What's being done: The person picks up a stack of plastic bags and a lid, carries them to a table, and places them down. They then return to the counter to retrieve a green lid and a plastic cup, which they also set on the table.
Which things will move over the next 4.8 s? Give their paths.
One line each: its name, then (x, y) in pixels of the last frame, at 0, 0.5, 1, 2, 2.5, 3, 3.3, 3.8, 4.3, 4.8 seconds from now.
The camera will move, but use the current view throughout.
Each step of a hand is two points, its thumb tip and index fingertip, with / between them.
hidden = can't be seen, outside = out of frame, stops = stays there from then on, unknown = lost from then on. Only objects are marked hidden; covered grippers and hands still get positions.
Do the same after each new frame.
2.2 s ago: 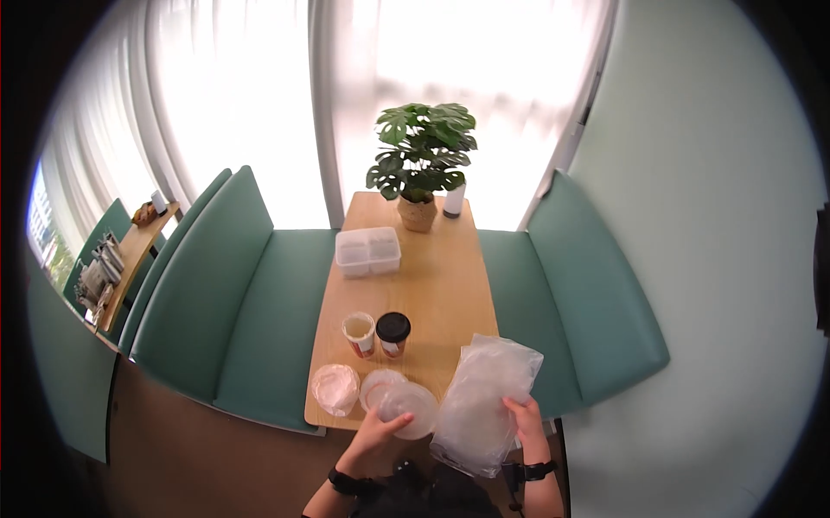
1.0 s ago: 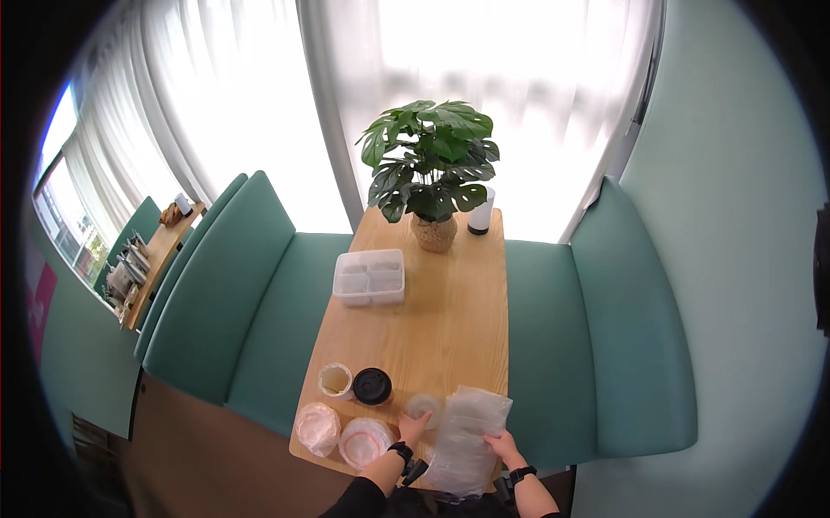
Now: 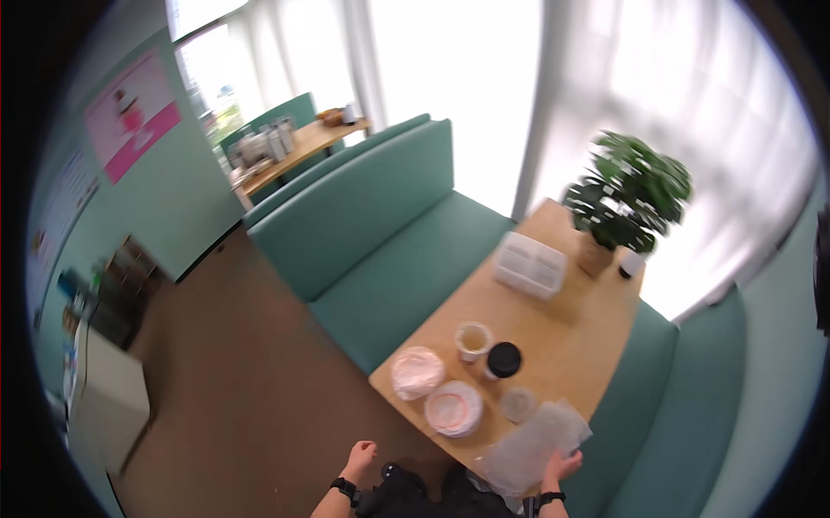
left hand: (375, 445)/(374, 443) outside (280, 459)/(285, 463) (221, 367)/(225, 370) unknown
right hand: (561, 452)/(577, 451) (509, 416)/(524, 416) (313, 310)/(312, 308) (249, 231)/(253, 217) unknown

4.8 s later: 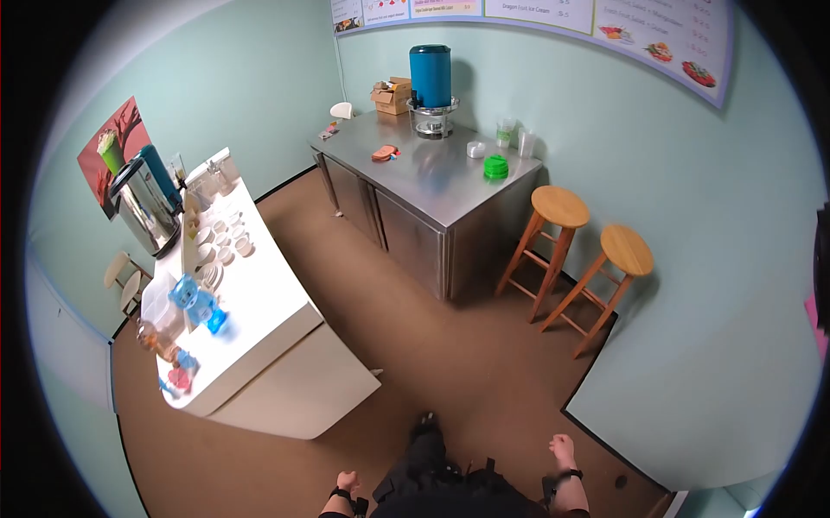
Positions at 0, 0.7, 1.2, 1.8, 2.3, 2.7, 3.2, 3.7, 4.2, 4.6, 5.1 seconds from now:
stack of green lids: (495, 167) (495, 167) (495, 167) (496, 166) (506, 172) (505, 163) (547, 159) (605, 229) (623, 349) (660, 446) outside
left hand: (356, 471)/(358, 478) (425, 253)/(424, 257) (478, 191)/(474, 194) (492, 166)/(481, 165) (502, 170)/(495, 172) (500, 159)/(496, 162) (541, 159)/(539, 157) (593, 229)/(604, 229) (615, 339)/(631, 355) (658, 440)/(662, 451) outside
right hand: (557, 437)/(554, 438) (555, 364)/(555, 366) (532, 204)/(529, 206) (504, 167)/(517, 177) (507, 166)/(515, 174) (504, 165)/(518, 165) (544, 159)/(562, 162) (594, 226)/(623, 238) (610, 335)/(628, 376) (655, 439)/(656, 475) outside

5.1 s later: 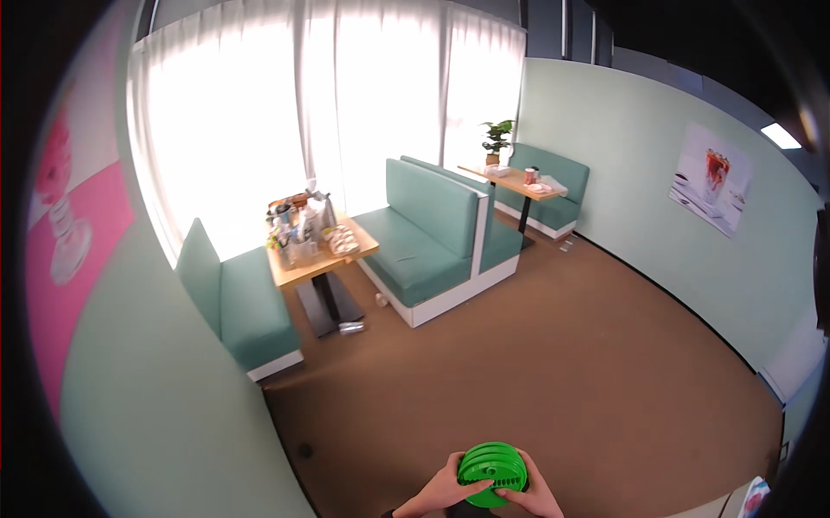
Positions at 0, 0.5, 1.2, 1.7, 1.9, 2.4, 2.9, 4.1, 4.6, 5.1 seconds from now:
stack of green lids: (492, 474) (569, 308) (578, 228) (592, 192) (586, 187) (589, 174) (585, 159) (546, 133) (535, 132) (524, 130)
left hand: (491, 482)/(470, 458) (559, 349)/(543, 332) (580, 248)/(571, 245) (593, 213)/(584, 210) (586, 206)/(577, 205) (590, 187)/(584, 186) (586, 175)/(579, 174) (548, 149)/(537, 145) (528, 147)/(526, 150) (516, 152)/(514, 153)
right hand: (506, 492)/(517, 455) (570, 348)/(576, 328) (587, 248)/(589, 247) (596, 217)/(596, 211) (589, 212)/(589, 208) (593, 190)/(596, 189) (588, 176)/(587, 174) (548, 153)/(545, 145) (537, 149)/(535, 146) (525, 149)/(521, 144)

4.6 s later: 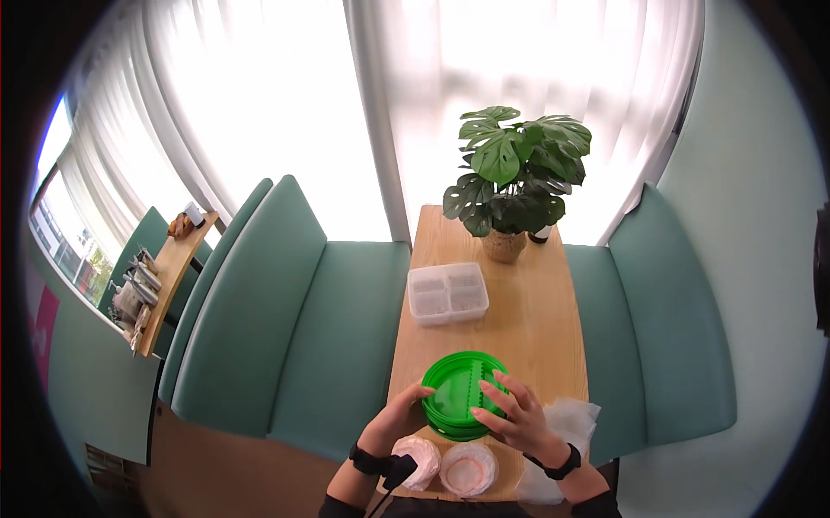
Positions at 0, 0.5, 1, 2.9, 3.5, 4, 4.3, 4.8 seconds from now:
stack of green lids: (464, 394) (410, 311) (426, 344) (383, 441) hidden hidden hidden hidden
left hand: (430, 388)/(447, 373) (423, 339)/(434, 326) (431, 360)/(431, 341) unknown
right hand: (485, 421)/(474, 412) (466, 360)/(440, 332) (513, 376)/(521, 343) unknown

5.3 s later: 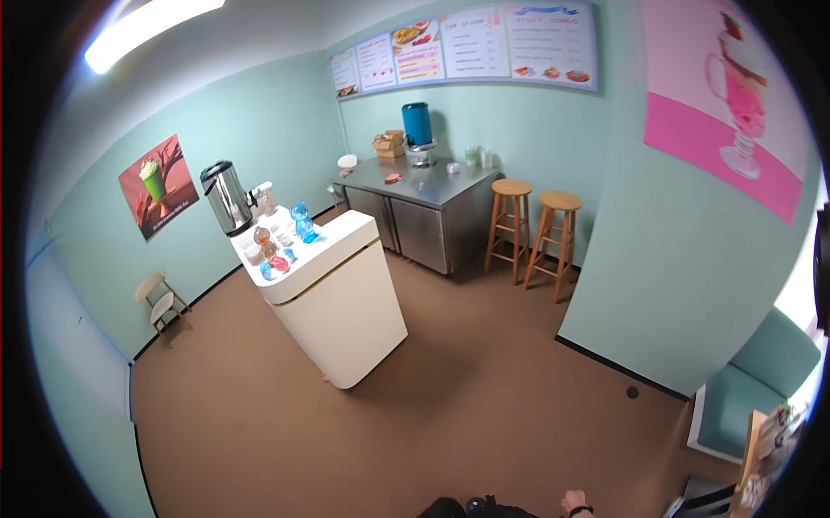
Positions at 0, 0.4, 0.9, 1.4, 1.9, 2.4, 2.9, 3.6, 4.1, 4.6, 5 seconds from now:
left hand: (384, 513)/(382, 517) (380, 455)/(381, 462) (423, 324)/(423, 328) (424, 307)/(426, 308) (422, 242)/(421, 246) (443, 195)/(443, 196) (441, 191)/(436, 188) unknown
right hand: (565, 481)/(561, 484) (532, 396)/(530, 401) (560, 373)/(561, 379) (536, 280)/(535, 282) (513, 245)/(514, 248) (504, 218)/(504, 220) (484, 195)/(483, 196) (467, 179)/(471, 176) unknown

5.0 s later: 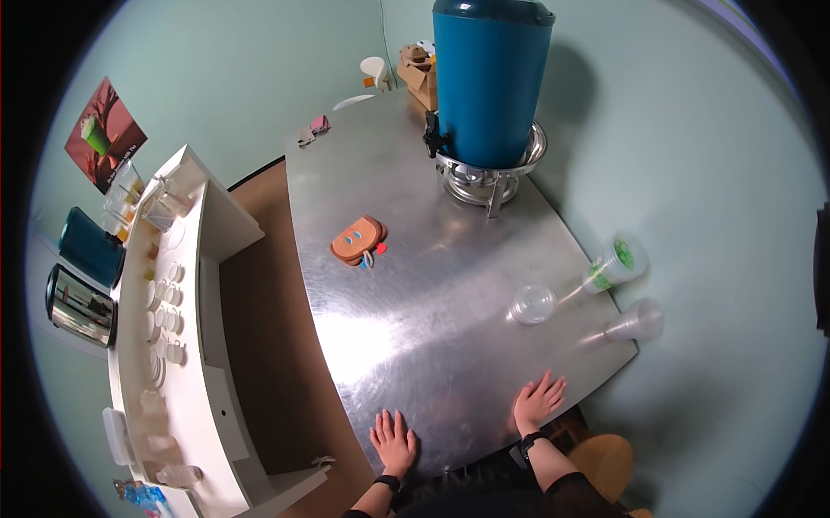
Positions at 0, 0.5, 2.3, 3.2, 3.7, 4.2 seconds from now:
stack of clear dome lids: (533, 304) (533, 304) (471, 307) (464, 312) (456, 316) (457, 315)
right hand: (535, 385)/(553, 372) (544, 366)/(559, 350) (496, 305)/(490, 312) (473, 308)/(480, 299) (470, 317)/(473, 312) (475, 318)/(477, 321)

